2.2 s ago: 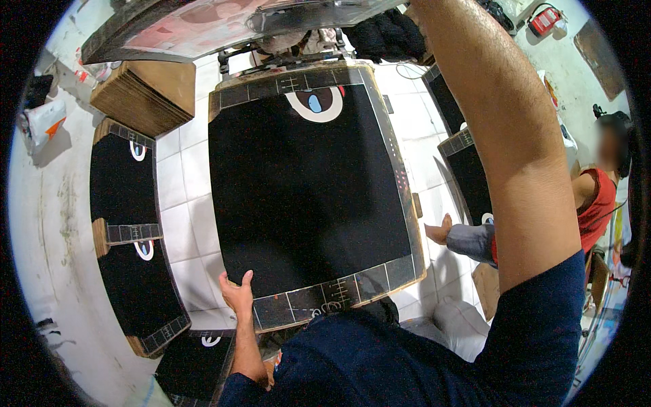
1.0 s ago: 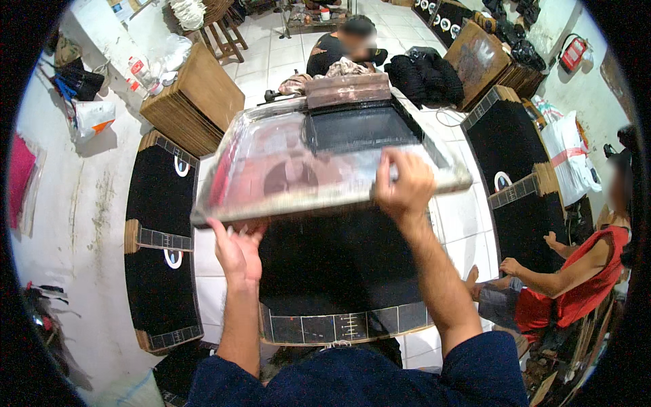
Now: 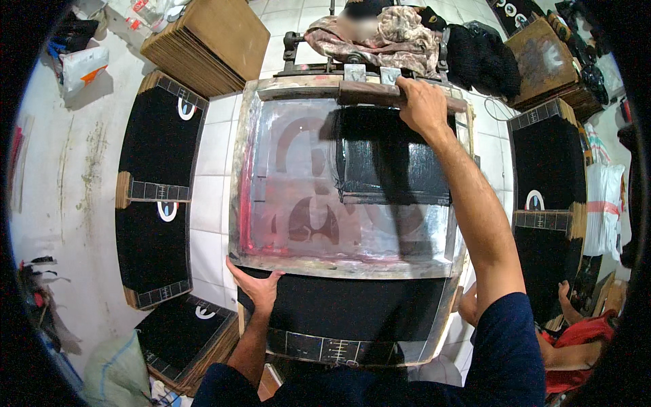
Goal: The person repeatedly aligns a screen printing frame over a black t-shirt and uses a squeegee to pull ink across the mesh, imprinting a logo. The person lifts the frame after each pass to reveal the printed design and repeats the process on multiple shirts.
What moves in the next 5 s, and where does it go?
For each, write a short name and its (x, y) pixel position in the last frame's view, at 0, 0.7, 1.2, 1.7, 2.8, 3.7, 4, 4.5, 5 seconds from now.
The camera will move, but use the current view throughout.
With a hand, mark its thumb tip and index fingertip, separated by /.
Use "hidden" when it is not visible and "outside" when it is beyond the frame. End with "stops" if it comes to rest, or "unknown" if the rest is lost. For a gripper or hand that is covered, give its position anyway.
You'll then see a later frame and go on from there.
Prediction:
screen printing frame: (348, 178) (351, 182) (352, 181) (350, 184) (344, 184) (349, 179) (348, 183) (349, 185) (359, 210)
wooden squeegee: (397, 97) (406, 163) (403, 185) (402, 114) (398, 104) (407, 179) (411, 167) (394, 93) (425, 104)
left hand: (285, 270)/(225, 259) (288, 270)/(225, 257) (288, 268)/(226, 256) (286, 271)/(225, 259) (283, 271)/(225, 259) (270, 261)/(226, 246) (265, 267)/(222, 250) (262, 270)/(220, 251) (234, 264)/(173, 240)
right hand: (403, 106)/(397, 89) (411, 165)/(402, 152) (406, 184)/(404, 168) (405, 122)/(402, 108) (403, 110)/(398, 93) (413, 183)/(409, 168) (417, 173)/(413, 152) (399, 96)/(398, 68) (413, 254)/(437, 233)

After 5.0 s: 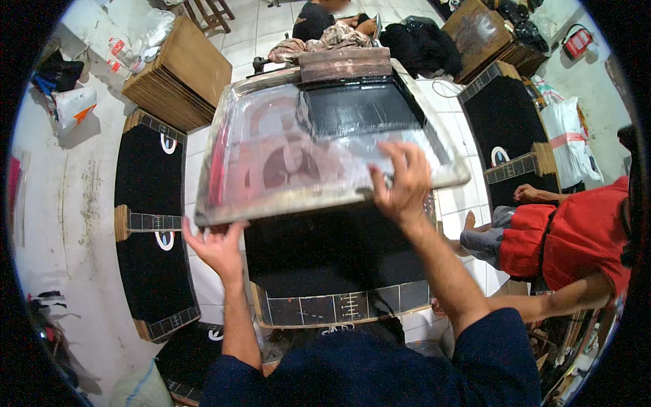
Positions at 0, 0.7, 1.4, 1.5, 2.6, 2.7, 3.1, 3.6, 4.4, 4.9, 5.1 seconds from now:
screen printing frame: (323, 142) (274, 30) (302, 26) (293, 25) (271, 43) (270, 43) (262, 42) (287, 48) (317, 166) stops
wooden squeegee: (345, 65) hidden hidden hidden hidden hidden hidden hidden (335, 92) (358, 129) (361, 141)
board with black t-shirt: (193, 358) (193, 358) (201, 246) (171, 261) (327, 211) (328, 212) (327, 208) (323, 231) stops
left hand: (239, 220)/(185, 213) (286, 301)/(289, 305) (163, 319)/(162, 322) (134, 356)/(135, 358) (260, 292)/(247, 292) (264, 292)/(249, 292) (263, 288)/(241, 287) (220, 235)/(208, 230) (263, 249)/(220, 242) (279, 245)/(224, 244) (279, 244)/(224, 243)
right hand: (371, 164)/(382, 144) outside outside outside outside outside outside outside/(368, 1) (343, 88)/(338, 66) (358, 128)/(355, 116) (358, 140)/(354, 128)

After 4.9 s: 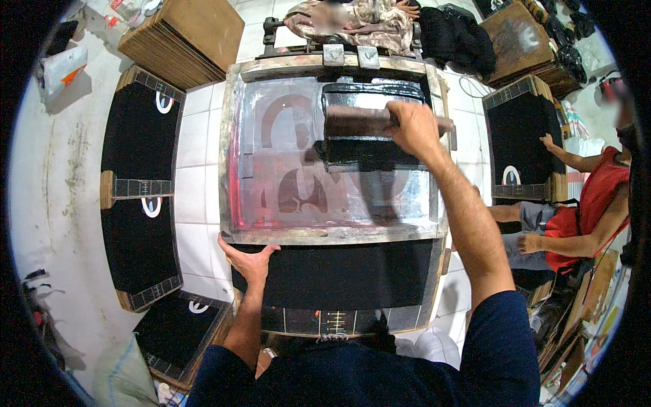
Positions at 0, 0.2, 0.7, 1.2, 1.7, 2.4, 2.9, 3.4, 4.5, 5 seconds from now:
screen printing frame: (334, 155) (333, 156) (332, 155) (330, 156) (335, 156) (329, 160) (334, 153) (333, 158) (321, 117) outside
wooden squeegee: (387, 122) (387, 137) (384, 108) (383, 99) (385, 127) (386, 126) (386, 154) (388, 143) (386, 48) hidden
left hand: (279, 243)/(217, 237) (279, 242)/(217, 235) (280, 246)/(217, 238) (280, 249)/(217, 240) (279, 248)/(216, 239) (275, 247)/(216, 238) (261, 240)/(217, 225) (256, 244)/(215, 228) (181, 209)/(163, 195) (274, 288)/(273, 288)
right hand: (391, 128)/(391, 113) (389, 141)/(388, 127) (382, 114)/(385, 101) (385, 106)/(383, 92) (389, 131)/(385, 117) (387, 131)/(385, 116) (393, 153)/(389, 141) (396, 144)/(390, 126) (476, 94)/(482, 92) outside

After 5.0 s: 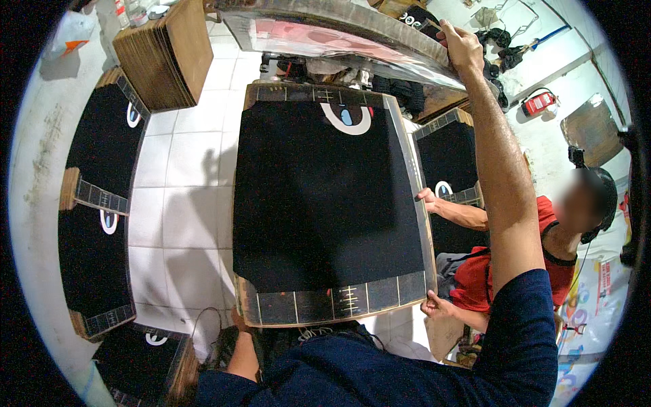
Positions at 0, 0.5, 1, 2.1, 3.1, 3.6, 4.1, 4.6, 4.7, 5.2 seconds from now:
screen printing frame: (341, 39) (351, 38) (350, 41) (343, 42) (333, 41) (355, 62) (379, 89) (306, 168) (304, 169) (308, 166)
wooden squeegee: (391, 67) (391, 67) (391, 67) (391, 67) (391, 67) (391, 67) (391, 67) (391, 67) (391, 67) (375, 103)
board with black t-shirt: (140, 364) (140, 364) (130, 247) (290, 216) (307, 215) (310, 213) (373, 219) stops
left hand: (248, 305)/(246, 307) (238, 289)/(232, 290) (101, 356)/(99, 359) (206, 283)/(211, 294) (237, 285)/(217, 288) (236, 283)/(211, 277) (184, 153)/(190, 143) (223, 221)/(206, 224) (226, 231)/(199, 230) (263, 238)/(205, 229)
right hand: (441, 23)/(442, 31) (445, 23)/(445, 35) (437, 10)/(438, 19) (441, 14)/(442, 22) outside/(450, 3) unknown

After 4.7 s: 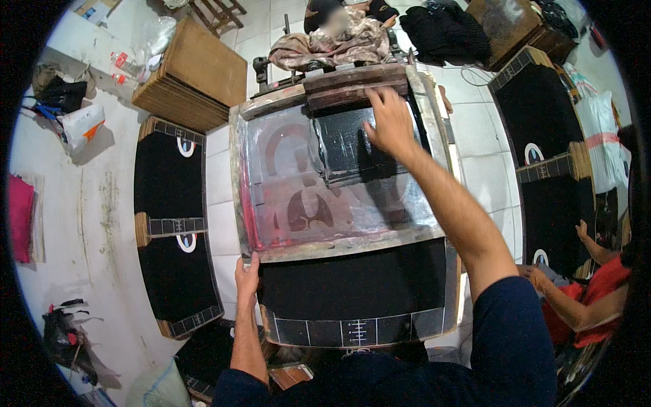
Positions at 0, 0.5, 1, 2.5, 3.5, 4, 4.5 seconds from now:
wooden squeegee: (356, 86) (365, 102) (375, 149) (359, 103) (369, 135) (355, 89) (345, 81)
left hand: (260, 257)/(243, 254) (294, 260)/(241, 257) (264, 258)/(245, 256) (258, 265)/(242, 260) (275, 263)/(236, 252) (274, 264)/(235, 254) (253, 266)/(198, 254)
right hand: (368, 123)/(371, 93) (368, 106)/(364, 92) (385, 154)/(381, 139) (373, 113)/(365, 100) (386, 138)/(376, 123) (365, 92)/(355, 73) (404, 216)/(411, 193)

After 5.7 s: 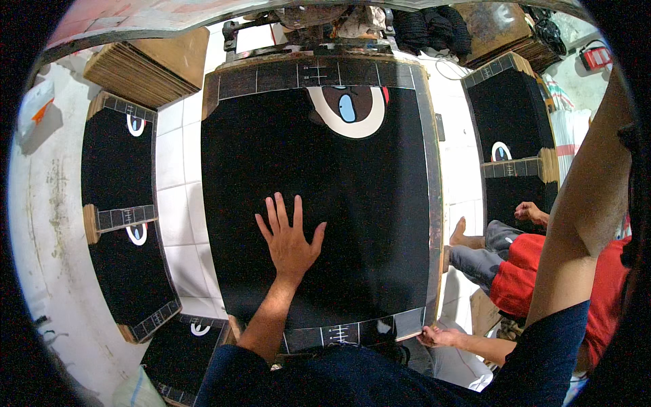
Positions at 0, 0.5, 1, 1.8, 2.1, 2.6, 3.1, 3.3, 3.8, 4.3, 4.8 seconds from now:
screen printing frame: hidden hidden outside outside outside outside outside outside (247, 0) outside (212, 13)
board with black t-shirt: (181, 356) (181, 356) (181, 356) (181, 356) (223, 221) (131, 304) (166, 278) (213, 237) (321, 225) (320, 215) (319, 218)
left hand: (322, 224)/(297, 198) (323, 223)/(297, 196) (216, 272)/(222, 275) (267, 294)/(271, 296) (223, 293)/(223, 294) outside outside (182, 368)/(197, 372) (234, 301)/(231, 310) (244, 306)/(225, 307) (240, 304)/(218, 300)

